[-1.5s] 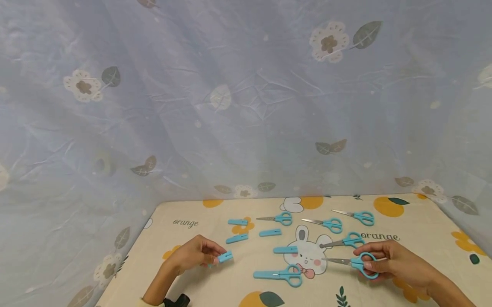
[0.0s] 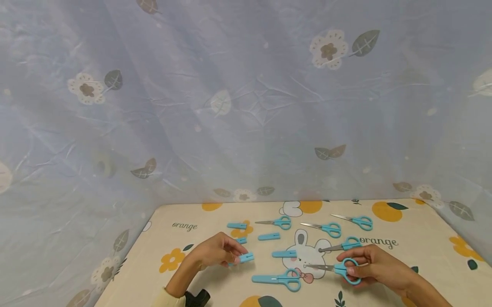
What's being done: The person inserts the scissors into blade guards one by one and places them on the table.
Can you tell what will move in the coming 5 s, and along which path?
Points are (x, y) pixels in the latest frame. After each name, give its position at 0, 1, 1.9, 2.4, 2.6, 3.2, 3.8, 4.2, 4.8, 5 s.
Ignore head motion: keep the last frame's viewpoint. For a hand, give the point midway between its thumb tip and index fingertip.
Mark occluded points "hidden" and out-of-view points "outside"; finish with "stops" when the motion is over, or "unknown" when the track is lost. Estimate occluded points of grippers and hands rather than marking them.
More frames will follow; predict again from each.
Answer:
blue-handled scissors: (336, 269) (330, 269) (325, 269) (321, 267) (320, 267) (320, 267) (318, 268) (317, 269) (311, 270) (309, 269)
blue blade guard: (241, 258) (251, 260) (261, 260) (266, 262) (268, 263) (272, 266) (275, 266) (277, 267) stops
left hand: (242, 256) (251, 258) (260, 257) (265, 260) (266, 261) (271, 263) (273, 264) (274, 264) (276, 265) (277, 266)
right hand: (340, 262) (334, 264) (328, 263) (326, 260) (325, 260) (324, 259) (322, 261) (321, 261) (315, 262) (313, 262)

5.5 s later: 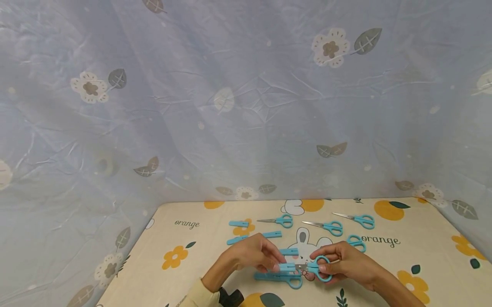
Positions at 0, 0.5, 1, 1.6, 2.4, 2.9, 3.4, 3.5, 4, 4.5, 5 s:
blue blade guard: (283, 268) (284, 268) (285, 269) (286, 269) (288, 271) (288, 271) (289, 272) stops
left hand: (280, 264) (282, 265) (283, 266) (284, 266) (287, 268) (288, 268) (288, 269) stops

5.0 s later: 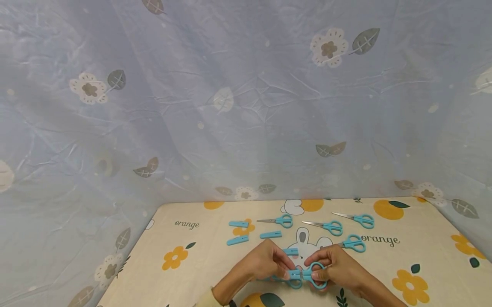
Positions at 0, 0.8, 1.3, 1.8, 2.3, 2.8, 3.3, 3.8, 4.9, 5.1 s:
blue-handled scissors: (304, 275) (303, 275) (301, 274) (300, 275) (298, 273) (294, 273) (289, 273) (277, 267) (244, 262) (242, 262)
blue blade guard: (291, 275) (292, 274) (292, 274) (291, 275) (289, 273) (285, 273) (281, 272) (267, 266) (234, 264) (232, 264)
left hand: (289, 272) (290, 273) (291, 274) (290, 272) (290, 271) (285, 270) (280, 269) (268, 264) (239, 260) (237, 259)
right hand: (306, 268) (305, 269) (303, 271) (301, 269) (301, 267) (304, 266) (306, 268) (313, 269) (331, 269) (334, 268)

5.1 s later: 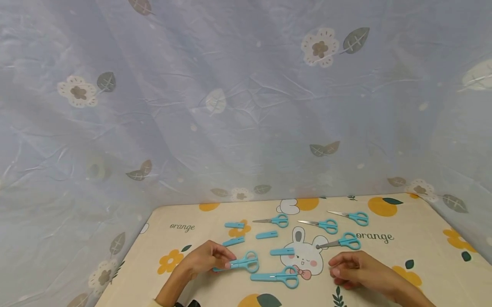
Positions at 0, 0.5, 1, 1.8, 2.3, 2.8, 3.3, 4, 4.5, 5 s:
left hand: (233, 261) (230, 264) (226, 265) (227, 263) (227, 254) (228, 245) (227, 238) (232, 233) (236, 234) (237, 238)
right hand: (330, 267) (330, 266) (331, 266) (334, 262) (339, 257) (347, 248) (351, 237) (346, 235) (342, 238) (341, 239)

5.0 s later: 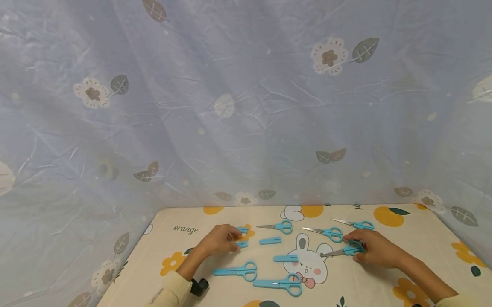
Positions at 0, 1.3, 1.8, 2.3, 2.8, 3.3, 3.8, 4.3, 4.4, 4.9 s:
blue-handled scissors: (345, 252) (349, 253) (352, 252) (356, 254) (354, 260) (349, 268) (337, 274) (331, 276) (329, 276) (325, 274)
blue blade guard: (238, 246) (236, 247) (234, 248) (232, 248) (237, 250) (243, 255) (253, 257) (261, 261) (263, 262) (269, 266)
left hand: (240, 242) (236, 248) (233, 247) (230, 246) (236, 249) (242, 252) (251, 255) (260, 259) (262, 259) (268, 263)
right hand: (346, 247) (351, 253) (354, 251) (358, 249) (358, 254) (352, 260) (340, 265) (334, 268) (333, 268) (326, 265)

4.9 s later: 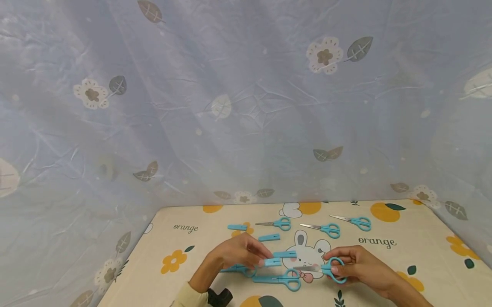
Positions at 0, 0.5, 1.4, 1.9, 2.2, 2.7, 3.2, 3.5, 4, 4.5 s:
blue-handled scissors: (323, 269) (319, 267) (314, 269) (311, 271) (310, 272) (309, 274) (308, 275) stops
blue blade guard: (268, 262) (273, 265) (279, 267) (282, 270) (284, 271) (285, 273) stops
left hand: (267, 259) (271, 261) (277, 264) (279, 267) (281, 268) (284, 270) stops
right hand: (324, 260) (320, 259) (315, 260) (314, 263) (314, 265) (312, 268) (311, 269) stops

